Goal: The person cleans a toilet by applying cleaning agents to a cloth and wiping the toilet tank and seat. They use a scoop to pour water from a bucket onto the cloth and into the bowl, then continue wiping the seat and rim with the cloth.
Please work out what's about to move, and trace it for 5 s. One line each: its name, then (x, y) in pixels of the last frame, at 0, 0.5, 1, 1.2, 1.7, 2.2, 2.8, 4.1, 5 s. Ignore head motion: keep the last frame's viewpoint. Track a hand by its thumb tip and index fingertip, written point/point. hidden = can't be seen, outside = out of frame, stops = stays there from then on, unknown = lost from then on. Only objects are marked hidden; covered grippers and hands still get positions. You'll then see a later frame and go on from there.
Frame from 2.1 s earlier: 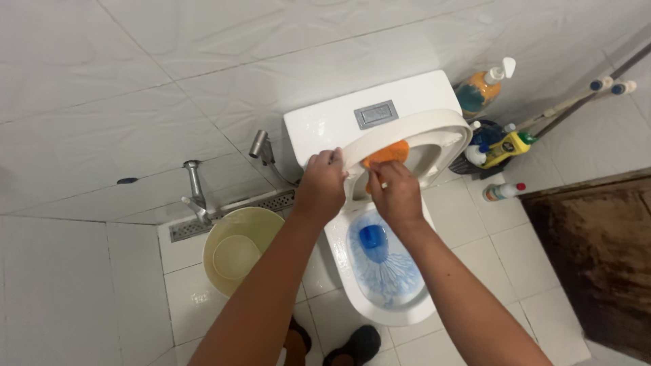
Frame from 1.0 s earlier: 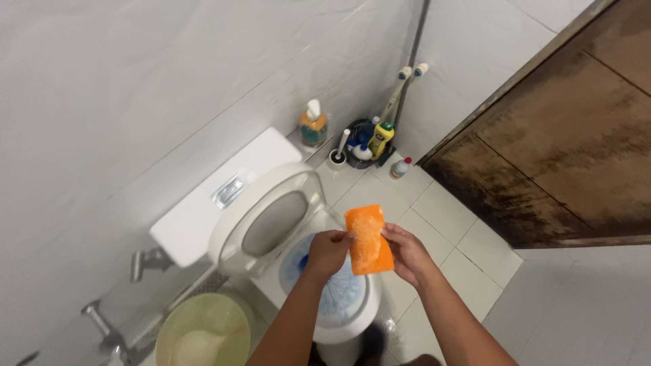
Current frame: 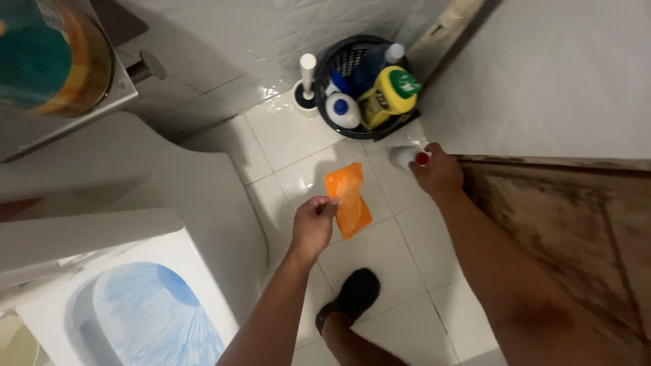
orange cleaning cloth: (348, 199) (316, 232) outside hidden hidden hidden hidden hidden hidden
white cleaner bottle: (405, 158) (399, 195) hidden hidden hidden hidden hidden hidden hidden
red bottle cap: (422, 159) (421, 195) hidden hidden hidden hidden hidden hidden hidden
left hand: (337, 198)/(337, 204) (301, 241)/(304, 243) outside unknown
right hand: (410, 166)/(428, 151) (407, 208)/(424, 196) unknown

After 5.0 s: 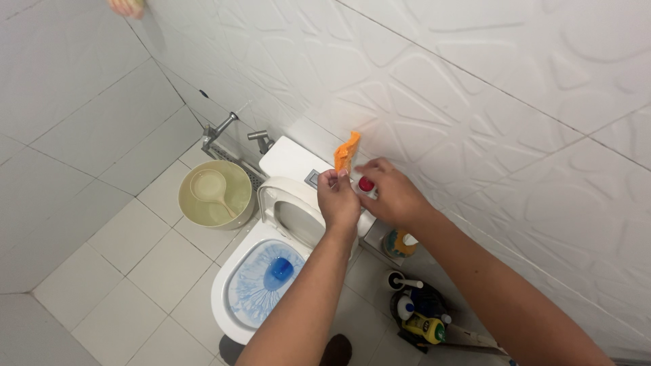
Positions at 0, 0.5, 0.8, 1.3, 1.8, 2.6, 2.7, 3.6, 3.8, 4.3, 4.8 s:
orange cleaning cloth: (347, 154) (349, 156) (348, 157) (354, 161) (357, 160) (296, 192) (294, 198) (296, 216) (302, 218) (309, 222) (301, 224)
white cleaner bottle: (361, 195) (364, 199) (365, 199) (363, 196) (365, 194) (361, 192) (361, 192) (357, 183) (348, 199) (351, 189) (347, 211)
red bottle cap: (366, 184) (363, 185) (363, 184) (363, 182) (369, 179) (369, 224) (368, 222) (360, 222) stops
left hand: (343, 171)/(343, 174) (345, 173)/(345, 175) (344, 175)/(345, 178) (348, 177)/(348, 178) (351, 175)/(350, 175) (284, 202)/(287, 200) (280, 207)/(284, 206) (277, 221)/(283, 221) (284, 220)/(288, 220) (290, 222)/(296, 222) (281, 226)/(288, 224)
right hand: (362, 193)/(361, 172) (362, 189)/(360, 180) (372, 193)/(356, 184) (362, 187)/(359, 181) (367, 184)/(361, 176) (364, 225)/(372, 216) (361, 225)/(371, 220) (344, 202)/(358, 167) (356, 220)/(346, 179) (361, 206)/(332, 173) (352, 237)/(333, 199)

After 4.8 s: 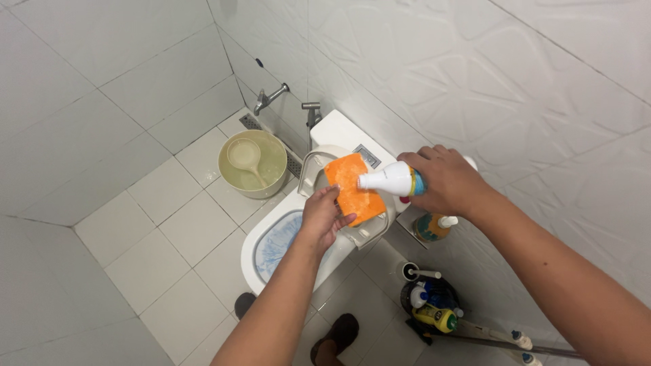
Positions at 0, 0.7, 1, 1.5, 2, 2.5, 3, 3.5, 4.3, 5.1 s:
orange cleaning cloth: (355, 189) (325, 208) (327, 208) (334, 207) (336, 208) (334, 201) (367, 232) (351, 167) (346, 162) (357, 170)
white cleaner bottle: (410, 178) (407, 172) (411, 182) (422, 183) (411, 161) (403, 166) (393, 163) stops
left hand: (337, 187)/(341, 188) (306, 207)/(313, 209) (309, 207)/(314, 208) (316, 206)/(320, 207) (320, 205)/(324, 208) (317, 193)/(322, 196) (337, 195)/(334, 194) (330, 165)/(343, 156) (324, 161)/(339, 152) (324, 158)/(341, 150)
right hand: (412, 202)/(399, 164) (406, 194)/(405, 162) (406, 204)/(411, 173) (414, 204)/(421, 171) (395, 173)/(417, 154) (389, 174)/(424, 170) (368, 233)/(373, 236) (331, 170)/(337, 168) (331, 163)/(335, 165) (342, 170)/(347, 173)

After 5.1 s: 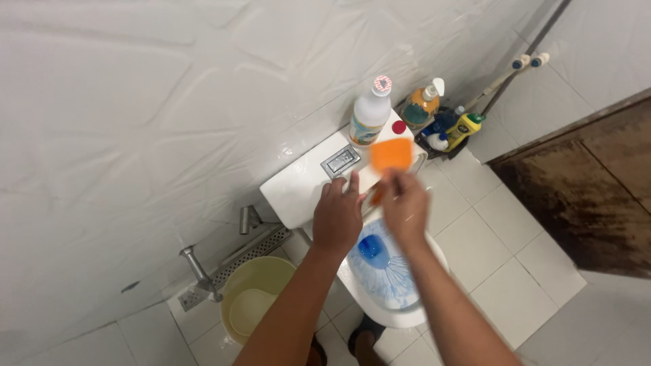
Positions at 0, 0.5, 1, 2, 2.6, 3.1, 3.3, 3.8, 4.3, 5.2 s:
orange cleaning cloth: (391, 159) (380, 159) (410, 146) (382, 163) (415, 140) (413, 146) (388, 165) (404, 150) (383, 169) (398, 151)
left hand: (364, 196)/(354, 172) (359, 196)/(351, 171) (358, 202)/(351, 179) (360, 198)/(354, 175) (359, 199)/(355, 175) (362, 200)/(355, 176) (362, 200)/(354, 175) (361, 199)/(354, 175) (360, 199)/(353, 174) (352, 209)/(338, 192)
right hand: (386, 177)/(388, 172) (382, 179)/(383, 176) (406, 157)/(409, 157) (376, 184)/(378, 182) (412, 150)/(414, 151) (409, 158)/(416, 150) (383, 184)/(387, 173) (395, 165)/(397, 164) (379, 182)/(381, 180) (382, 172)/(386, 171)

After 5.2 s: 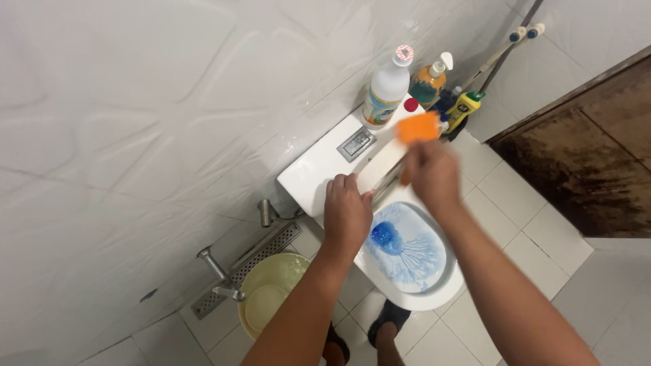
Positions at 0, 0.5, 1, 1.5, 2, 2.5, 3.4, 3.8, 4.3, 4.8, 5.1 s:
orange cleaning cloth: (417, 130) (401, 148) (428, 130) (411, 135) (408, 137) (434, 118) (445, 118) (418, 153) (419, 150) (430, 136) (429, 137)
left hand: (373, 194)/(357, 178) (377, 189)/(364, 178) (398, 175)/(380, 144) (391, 169)/(380, 139) stops
right hand: (402, 154)/(405, 152) (392, 166)/(396, 161) (417, 150)/(421, 144) (410, 153)/(413, 148) (406, 153)/(408, 149) (424, 136)/(422, 137) (441, 129)/(441, 131) (404, 162)/(406, 160) (408, 156)/(406, 156) (424, 141)/(423, 142) (422, 143)/(420, 143)

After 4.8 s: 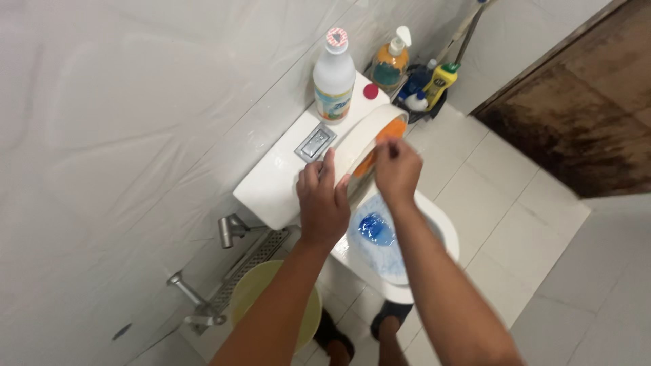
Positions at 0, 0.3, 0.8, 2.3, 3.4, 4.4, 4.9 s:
orange cleaning cloth: (388, 135) (387, 137) (375, 147) (372, 148) (395, 108) (398, 114) (393, 117)
right hand: (381, 142)/(381, 142) (379, 143)/(379, 144) (365, 160)/(365, 161) (378, 147)/(377, 145) (398, 117)/(399, 118) (398, 129)/(398, 125) (395, 120)/(399, 116)

